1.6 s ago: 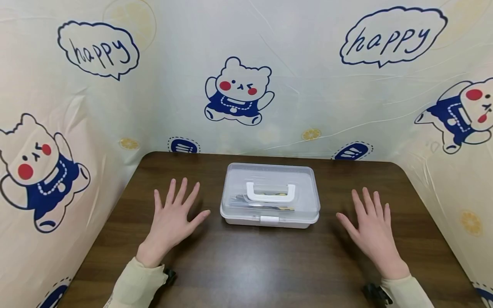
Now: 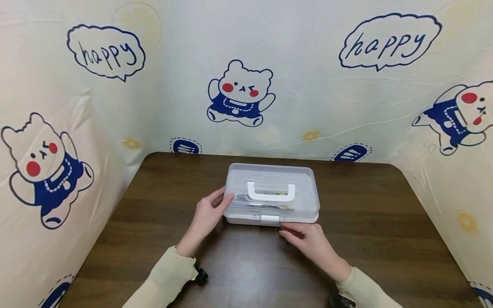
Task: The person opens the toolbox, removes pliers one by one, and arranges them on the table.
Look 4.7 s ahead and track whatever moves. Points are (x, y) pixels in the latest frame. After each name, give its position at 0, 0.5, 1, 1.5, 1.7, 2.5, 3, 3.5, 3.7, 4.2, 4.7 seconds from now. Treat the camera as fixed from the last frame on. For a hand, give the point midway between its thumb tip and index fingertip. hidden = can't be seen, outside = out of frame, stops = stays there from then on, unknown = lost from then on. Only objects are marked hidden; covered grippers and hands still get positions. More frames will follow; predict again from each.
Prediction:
right hand: (274, 231) (268, 227) (267, 223) (267, 225) (267, 225) (266, 227) (267, 235) (267, 238) (267, 237) (268, 234) (288, 235)

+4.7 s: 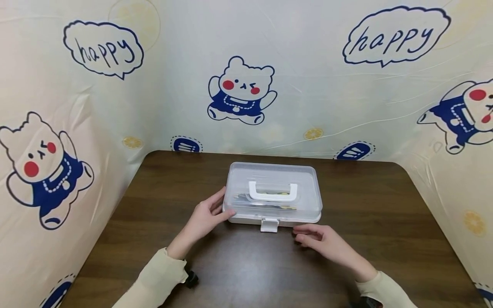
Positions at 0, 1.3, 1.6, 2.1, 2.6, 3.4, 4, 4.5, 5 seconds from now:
left hand: (223, 199) (220, 204) (219, 202) (217, 190) (217, 178) (218, 160) (220, 157) (221, 163) (223, 166)
right hand: (290, 234) (309, 209) (312, 209) (316, 199) (319, 185) (318, 170) (319, 164) (314, 167) (311, 166)

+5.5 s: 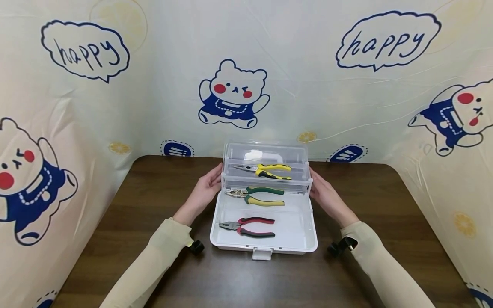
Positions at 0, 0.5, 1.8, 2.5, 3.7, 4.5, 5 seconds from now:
left hand: (215, 173) (216, 173) (214, 180) (211, 206) (210, 215) stops
right hand: (303, 170) (302, 171) (302, 175) (311, 188) (282, 164) (257, 163) (254, 164)

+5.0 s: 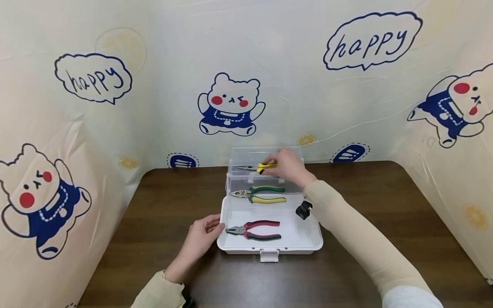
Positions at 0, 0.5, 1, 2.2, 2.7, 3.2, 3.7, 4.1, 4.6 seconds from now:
yellow and black needle-nose pliers: (263, 169) (264, 165) (268, 159) (323, 175) (354, 194) (377, 204) (386, 207) stops
right hand: (256, 170) (257, 168) (261, 162) (319, 180) (350, 197) (373, 206) (384, 208) stops

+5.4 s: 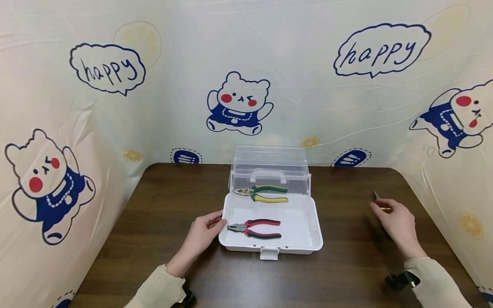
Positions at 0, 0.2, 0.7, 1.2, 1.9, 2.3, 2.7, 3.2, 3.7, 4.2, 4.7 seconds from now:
green and yellow pliers: (260, 193) (260, 193) (260, 193) (260, 193) (260, 193) (260, 193) (260, 193) (259, 193) (262, 190) (277, 189) (302, 191)
right hand: (368, 203) (357, 200) (334, 192) (310, 183) (274, 190) (263, 192) (257, 194) (258, 194) (261, 192) (276, 191) (302, 194)

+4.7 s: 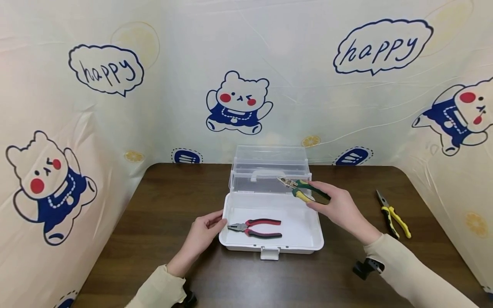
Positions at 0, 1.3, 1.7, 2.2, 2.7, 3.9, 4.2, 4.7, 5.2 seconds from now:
green and yellow pliers: (302, 190) (362, 203) (360, 208) (360, 209) (363, 211) stops
right hand: (302, 193) (358, 208) (358, 213) (357, 214) (360, 216) (341, 207) (329, 205) (305, 204) (280, 211)

